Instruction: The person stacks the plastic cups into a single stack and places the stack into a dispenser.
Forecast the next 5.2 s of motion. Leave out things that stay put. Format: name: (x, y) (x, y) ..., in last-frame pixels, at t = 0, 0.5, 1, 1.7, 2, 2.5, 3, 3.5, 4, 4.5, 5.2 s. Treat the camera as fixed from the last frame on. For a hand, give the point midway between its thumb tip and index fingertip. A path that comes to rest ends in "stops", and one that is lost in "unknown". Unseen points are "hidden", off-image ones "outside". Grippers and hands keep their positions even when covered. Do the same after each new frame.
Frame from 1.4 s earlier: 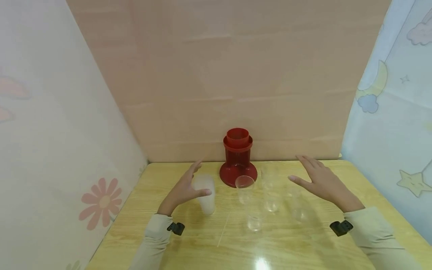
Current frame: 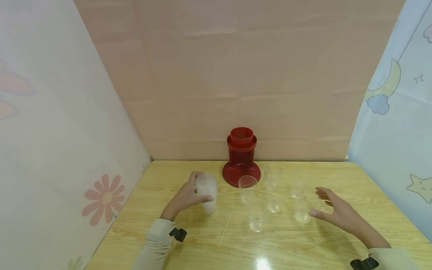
clear plastic cup: (304, 208) (304, 208) (304, 208) (306, 208) (309, 208) (316, 201) (319, 190) (317, 185) (312, 181) (304, 176) (294, 169)
right hand: (320, 201) (318, 204) (315, 206) (314, 206) (318, 205) (322, 199) (325, 191) (322, 186) (317, 182) (311, 177) (301, 170)

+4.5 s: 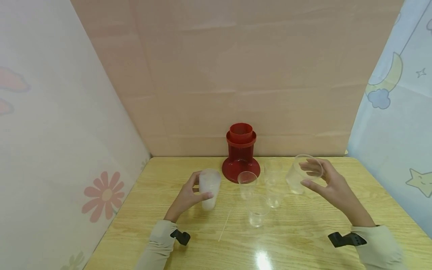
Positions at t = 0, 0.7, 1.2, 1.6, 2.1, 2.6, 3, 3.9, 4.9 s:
clear plastic cup: (304, 172) (294, 165) (285, 163) (280, 162) (270, 161) (259, 160) (249, 162) (230, 164) (221, 173)
right hand: (311, 173) (301, 166) (292, 163) (287, 163) (275, 161) (265, 162) (254, 165) (234, 166) (225, 174)

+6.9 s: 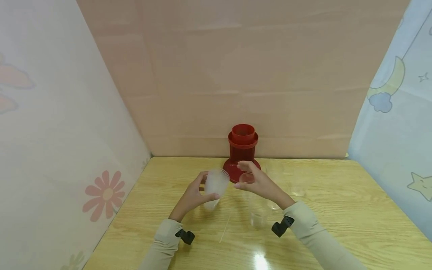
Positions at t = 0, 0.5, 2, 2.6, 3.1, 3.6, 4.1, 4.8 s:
right hand: (240, 176) (246, 176) (266, 184) (264, 191) (262, 195) (260, 201) (260, 206) (260, 212)

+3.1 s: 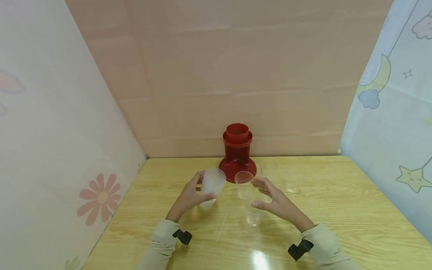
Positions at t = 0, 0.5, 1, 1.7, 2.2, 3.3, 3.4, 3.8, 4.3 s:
clear plastic cup: (254, 211) (254, 211) (254, 211) (254, 211) (255, 211) (260, 195) (261, 194) (261, 192) (258, 186)
right hand: (257, 193) (255, 198) (255, 203) (256, 210) (257, 209) (263, 194) (264, 193) (263, 192) (262, 186)

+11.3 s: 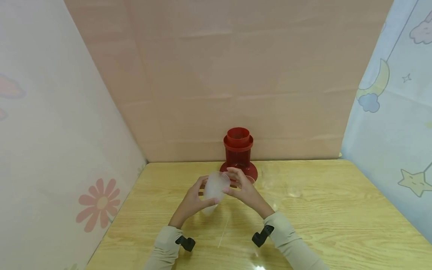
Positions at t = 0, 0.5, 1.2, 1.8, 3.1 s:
right hand: (228, 180) (235, 177) (243, 172) (254, 168) (268, 166)

